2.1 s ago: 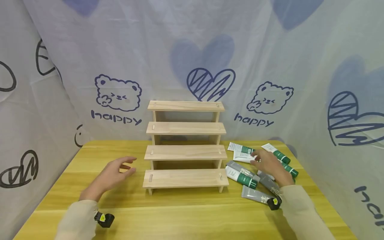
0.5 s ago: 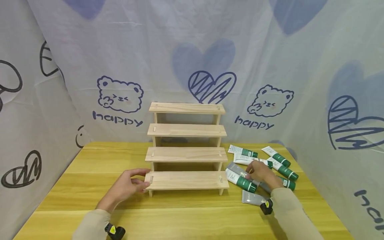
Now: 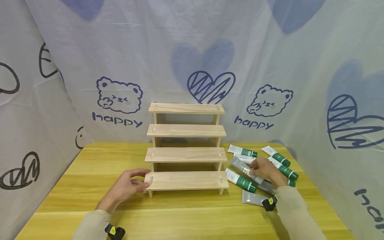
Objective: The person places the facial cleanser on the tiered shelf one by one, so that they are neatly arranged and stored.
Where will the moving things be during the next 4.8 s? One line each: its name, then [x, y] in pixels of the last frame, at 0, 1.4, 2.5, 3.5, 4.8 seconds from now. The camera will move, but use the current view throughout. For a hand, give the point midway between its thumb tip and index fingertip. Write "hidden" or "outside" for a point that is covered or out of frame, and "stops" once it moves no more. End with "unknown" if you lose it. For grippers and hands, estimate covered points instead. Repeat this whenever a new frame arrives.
gray cleanser tube with white cap: [247, 170] [228, 118] [199, 91] [172, 90] [169, 90]
right hand: [246, 167] [229, 121] [199, 99] [173, 98] [171, 99]

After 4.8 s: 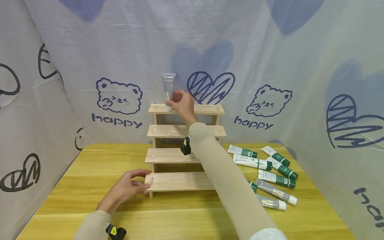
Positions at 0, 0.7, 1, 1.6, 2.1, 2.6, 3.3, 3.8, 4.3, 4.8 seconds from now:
gray cleanser tube with white cap: [266, 202] [266, 202] [266, 202] [266, 202] [266, 202] [266, 202] [263, 203] [264, 204] [260, 197] [247, 173]
right hand: [171, 99] [192, 108] [205, 117] [232, 143] [247, 165] [256, 185] [260, 193] [260, 195] [255, 189] [244, 167]

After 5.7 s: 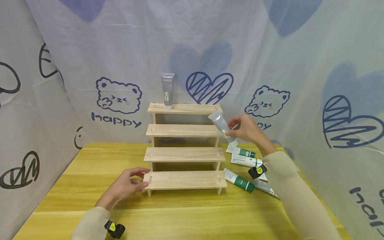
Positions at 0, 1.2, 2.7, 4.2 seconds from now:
gray cleanser tube with white cap: [223, 127] [208, 95] [205, 90] [205, 91]
right hand: [223, 130] [207, 100] [204, 95] [204, 96]

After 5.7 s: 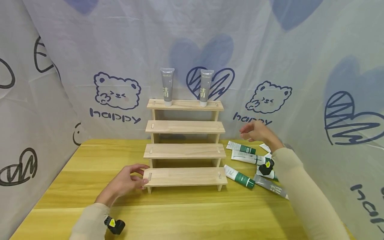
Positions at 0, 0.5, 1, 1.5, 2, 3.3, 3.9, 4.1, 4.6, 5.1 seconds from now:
white cleanser tube with green cap: [250, 158] [250, 158] [250, 158] [250, 159] [250, 159] [248, 124] [240, 114] [237, 112] [227, 107] [214, 104]
right hand: [237, 134] [248, 150] [251, 155] [250, 157] [249, 158] [247, 128] [239, 118] [236, 116] [226, 113] [214, 111]

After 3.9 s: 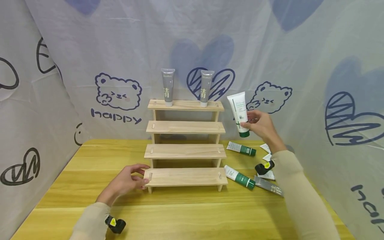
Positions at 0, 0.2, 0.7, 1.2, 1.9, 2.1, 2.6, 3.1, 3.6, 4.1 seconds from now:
white cleanser tube with green cap: [240, 114] [237, 112] [227, 107] [214, 105] [205, 106] [201, 106] [196, 106] [190, 107] stops
right hand: [239, 119] [237, 117] [227, 113] [214, 111] [204, 111] [202, 111] [196, 112] [190, 112] stops

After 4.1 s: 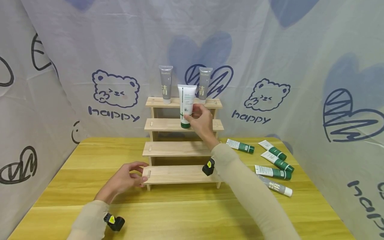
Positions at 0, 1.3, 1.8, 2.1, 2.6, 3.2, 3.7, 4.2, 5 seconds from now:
half white, half green cleanser tube: [236, 174] [236, 174] [236, 174] [236, 174] [237, 174] [237, 175] [239, 165] [239, 153] [230, 145]
right hand: [187, 111] [220, 123] [229, 143] [232, 158] [234, 168] [233, 171] [236, 162] [238, 151] [230, 144]

